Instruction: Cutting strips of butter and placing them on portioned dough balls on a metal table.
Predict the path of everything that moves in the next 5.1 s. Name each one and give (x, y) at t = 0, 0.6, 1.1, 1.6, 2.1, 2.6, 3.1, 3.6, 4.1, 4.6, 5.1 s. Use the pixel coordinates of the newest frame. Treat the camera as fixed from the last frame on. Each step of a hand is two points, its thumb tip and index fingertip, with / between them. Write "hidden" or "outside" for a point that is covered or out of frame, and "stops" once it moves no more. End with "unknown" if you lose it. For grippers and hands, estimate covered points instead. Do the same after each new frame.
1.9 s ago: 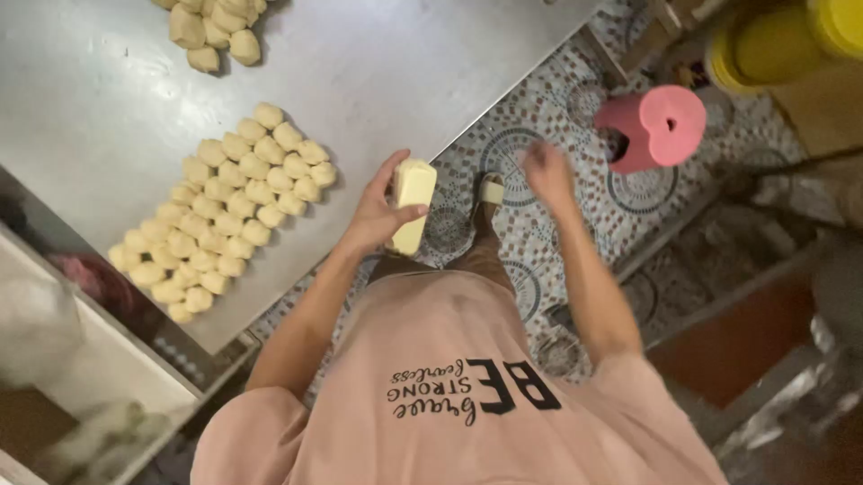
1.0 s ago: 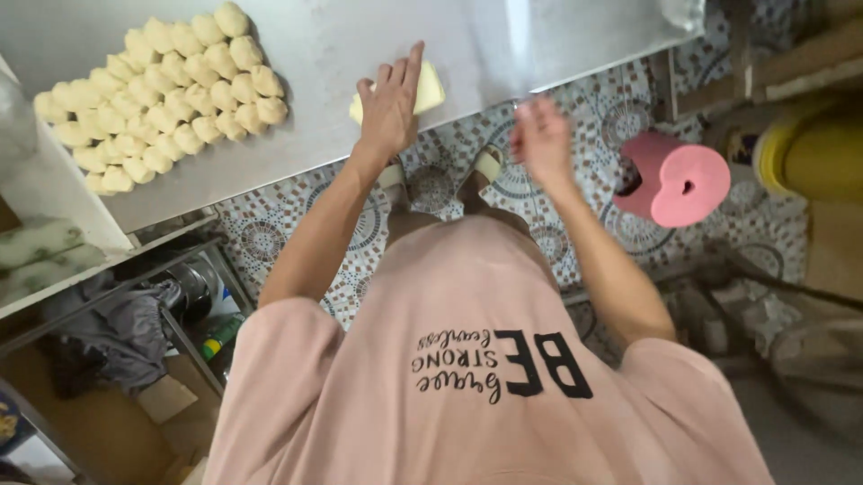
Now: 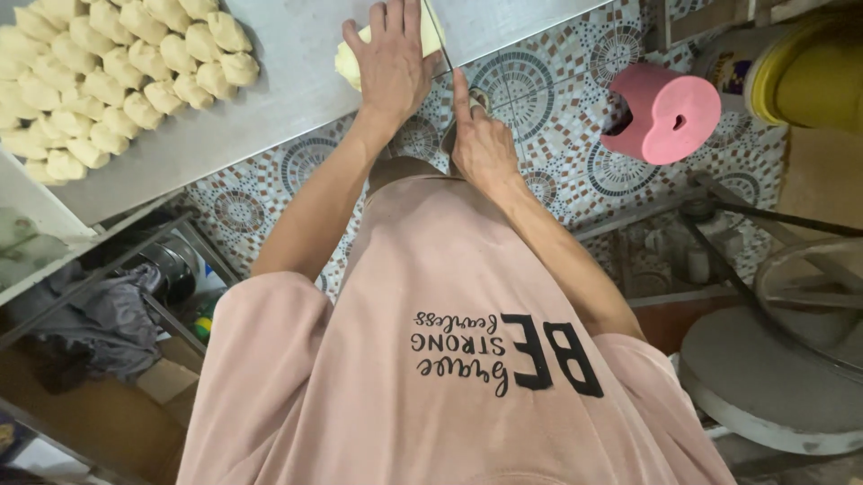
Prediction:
butter block: (388, 48) (385, 48) (384, 49) (385, 52) (382, 52) (382, 57) (380, 54) (368, 46) stops
orange-handled knife: (450, 67) (458, 70) (448, 71) (446, 74) (444, 75) (447, 76) (450, 71) (457, 75) (335, 65) outside outside
butter slice: hidden hidden hidden hidden (436, 20) (436, 20) (436, 20) (395, 34) (243, 46) (231, 5) outside
left hand: (436, 49)/outside (443, 62)/outside (434, 53)/outside (435, 58)/outside (430, 59)/outside (428, 60)/outside (435, 63)/outside (409, 28)/(397, 9) (237, 42)/(238, 8) outside outside
right hand: (468, 133)/(461, 72) (468, 119)/(466, 62) (470, 141)/(461, 79) (465, 146)/(458, 84) (461, 142)/(454, 83) (462, 132)/(459, 75) (466, 136)/(465, 76) (489, 130)/(459, 71) (343, 99)/(344, 107) (267, 6)/(293, 49) outside/(282, 37)

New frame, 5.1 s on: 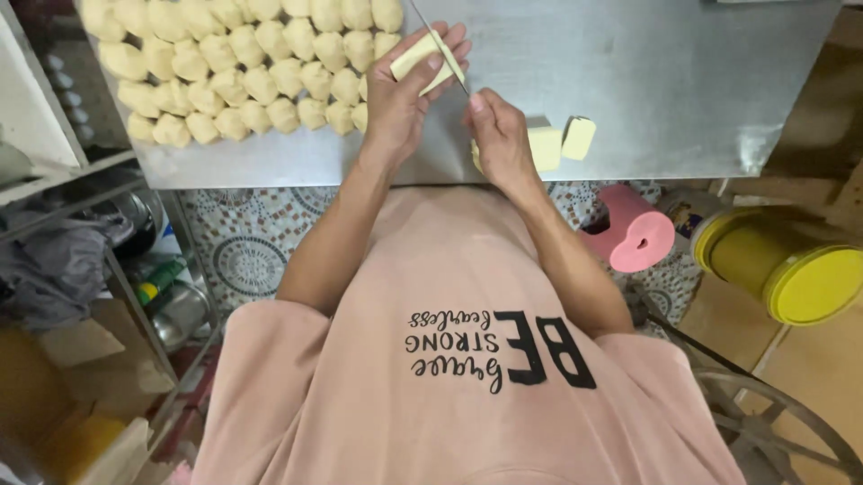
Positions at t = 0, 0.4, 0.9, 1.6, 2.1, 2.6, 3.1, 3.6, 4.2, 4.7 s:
orange-handled knife: (461, 84) (441, 100) (466, 92) (547, 52) (453, 94) (456, 94) (461, 95) (510, 68) (505, 85) (468, 99)
butter slice: (425, 62) (403, 80) (425, 65) (443, 25) (425, 65) (431, 76) (436, 74) (476, 43) (467, 47) (450, 72)
left hand: (441, 56)/(444, 28) (417, 77)/(422, 44) (447, 70)/(456, 31) (457, 25)/(451, 14) (437, 63)/(440, 40) (442, 77)/(444, 50) (449, 76)/(462, 53) (502, 54)/(498, 38) (477, 48)/(474, 21) (458, 79)/(465, 51)
right hand: (476, 96)/(469, 126) (446, 111)/(453, 135) (471, 102)/(481, 127) (543, 85)/(535, 57) (459, 109)/(446, 136) (461, 111)/(461, 130) (469, 110)/(459, 139) (528, 85)/(505, 134) (513, 97)/(487, 118) (472, 112)/(457, 132)

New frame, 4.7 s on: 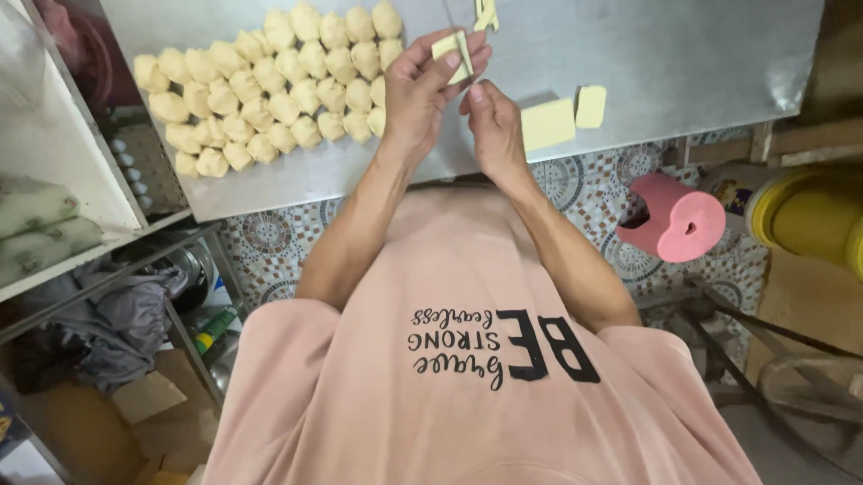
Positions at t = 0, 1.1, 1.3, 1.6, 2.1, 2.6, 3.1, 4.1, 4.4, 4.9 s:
orange-handled knife: (472, 78) (469, 66) (480, 57) (509, 48) (511, 56) (601, 79) (698, 120) (479, 83) (488, 64) (506, 55)
butter slice: (591, 106) (591, 106) (591, 106) (591, 106) (591, 106) (585, 113) (580, 119) (436, 50) (452, 32) (478, 23)
butter slice: (450, 57) (438, 14) (456, 8) (491, 15) (507, 26) hidden hidden hidden hidden hidden
left hand: (458, 57)/(461, 33) (440, 19)/outside (470, 20)/outside (493, 12)/outside (511, 21)/(510, 11) (500, 22)/(487, 20) (558, 128)/(578, 82) (455, 46)/(457, 26) (469, 31)/(466, 12) (484, 28)/(481, 7)
right hand: (477, 87)/(466, 114) (477, 71)/(470, 111) (490, 63)/(483, 101) (521, 54)/(514, 93) (527, 62)/(511, 114) (612, 74)/(581, 118) (703, 133)/(671, 156) (489, 97)/(469, 126) (498, 71)/(479, 107) (523, 53)/(500, 110)

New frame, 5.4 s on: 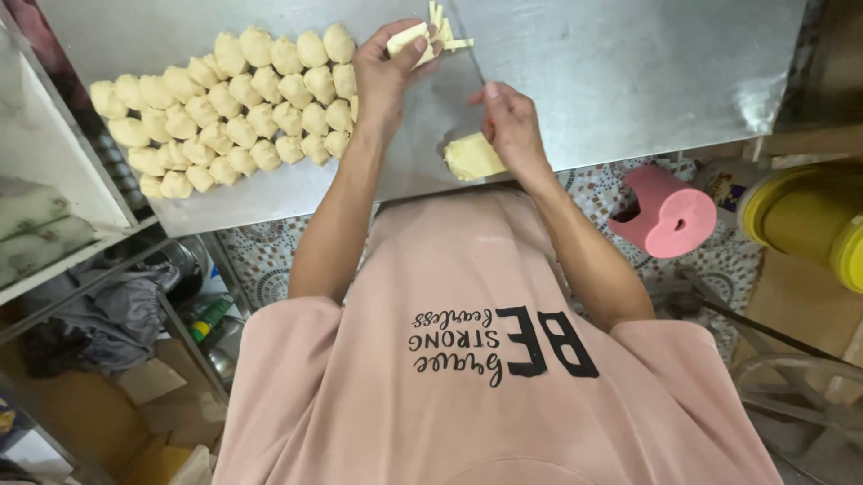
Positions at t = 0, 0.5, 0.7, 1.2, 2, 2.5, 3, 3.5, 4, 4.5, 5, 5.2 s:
orange-handled knife: (479, 73) (453, 80) (453, 70) (444, 76) (514, 67) (447, 103) (459, 80) (435, 91) (471, 77) (510, 70) (423, 119) (417, 122)
butter slice: (410, 44) (415, 58) (412, 56) (404, 51) (416, 26) (411, 83) (416, 70) (391, 77) (447, 21) (426, 26) (381, 109) (377, 126)
left hand: (426, 39)/(419, 25) (437, 49)/(435, 26) (431, 50)/(426, 23) (424, 48)/(431, 18) (413, 44)/(406, 20) (426, 72)/(423, 43) (428, 61)/(419, 34) (412, 70)/(417, 39) (452, 50)/(452, 31) (430, 39)/(434, 17) (403, 101)/(413, 64) (403, 118)/(414, 81)
right hand: (491, 84)/(472, 105) (461, 91)/(448, 113) (460, 83)/(458, 98) (455, 87)/(448, 111) (526, 57)/(504, 101) (455, 114)/(438, 129) (468, 95)/(467, 103) (446, 104)/(442, 124) (489, 86)/(473, 137) (521, 67)/(500, 104) (432, 131)/(421, 147) (425, 133)/(416, 152)

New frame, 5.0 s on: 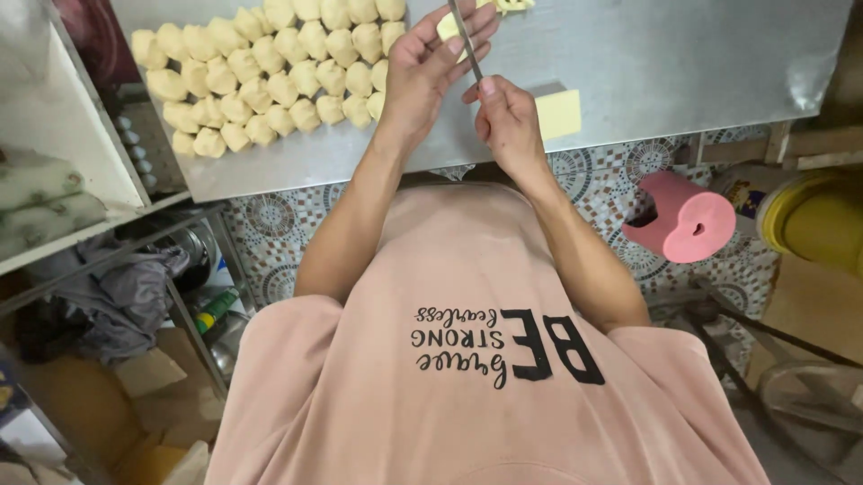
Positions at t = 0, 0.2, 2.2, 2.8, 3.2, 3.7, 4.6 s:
butter block: (547, 117) (547, 117) (547, 117) (557, 119) (552, 117) (545, 110) (524, 127)
orange-handled knife: (476, 70) (469, 74) (589, 176) (558, 159) (555, 153) (547, 145) (581, 131)
butter slice: hidden hidden hidden (559, 113) (559, 113) (559, 113) (551, 66)
left hand: (463, 41)/(473, 6) (462, 57)/(474, 22) (532, 104)/(505, 103) (537, 142)/(547, 86) (537, 139)/(547, 85) (540, 140)/(551, 84) (559, 86)/(567, 19)
right hand: (486, 80)/(468, 104) (478, 83)/(463, 109) (581, 196)/(591, 174) (557, 222)/(567, 168) (553, 218)/(564, 162) (544, 213)/(556, 157) (596, 168)/(582, 124)

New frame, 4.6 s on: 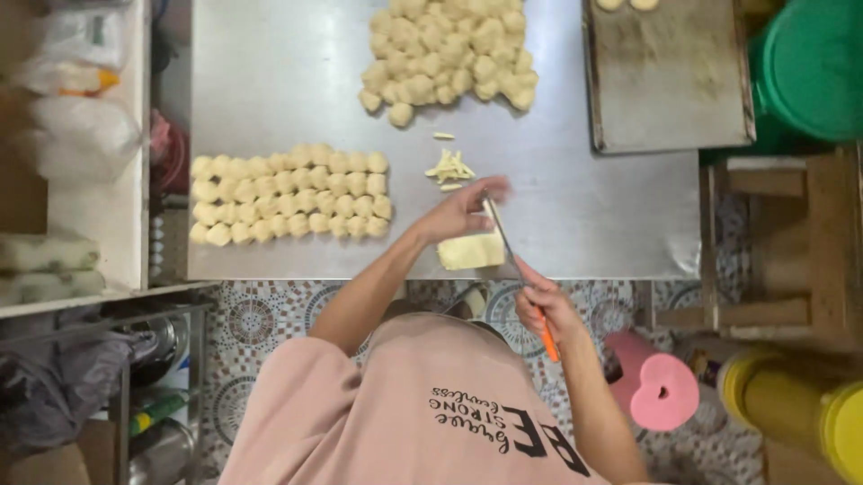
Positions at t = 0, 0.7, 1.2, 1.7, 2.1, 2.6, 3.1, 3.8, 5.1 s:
orange-handled knife: (514, 261) (480, 176) (473, 180) (467, 183) (458, 179) (459, 167) (490, 190) (479, 198) (467, 170)
butter slice: (488, 212) (424, 171) (438, 170) (442, 168) (431, 160) (443, 166) (457, 177) (444, 180) (452, 170)
left hand: (495, 226)/(499, 184) (421, 156)/(425, 156) (452, 165)/(451, 154) (459, 166)/(461, 154) (445, 156)/(448, 142) (454, 165)/(453, 150) (473, 173)/(471, 167) (456, 175)/(457, 164) (466, 171)/(466, 156)
right hand: (525, 291)/(516, 257) (485, 192)/(468, 201) (481, 190)/(467, 212) (472, 190)/(465, 215) (467, 187)/(460, 215) (477, 181)/(480, 219) (504, 194)/(493, 224) (489, 214)/(473, 228) (482, 198)/(476, 222)

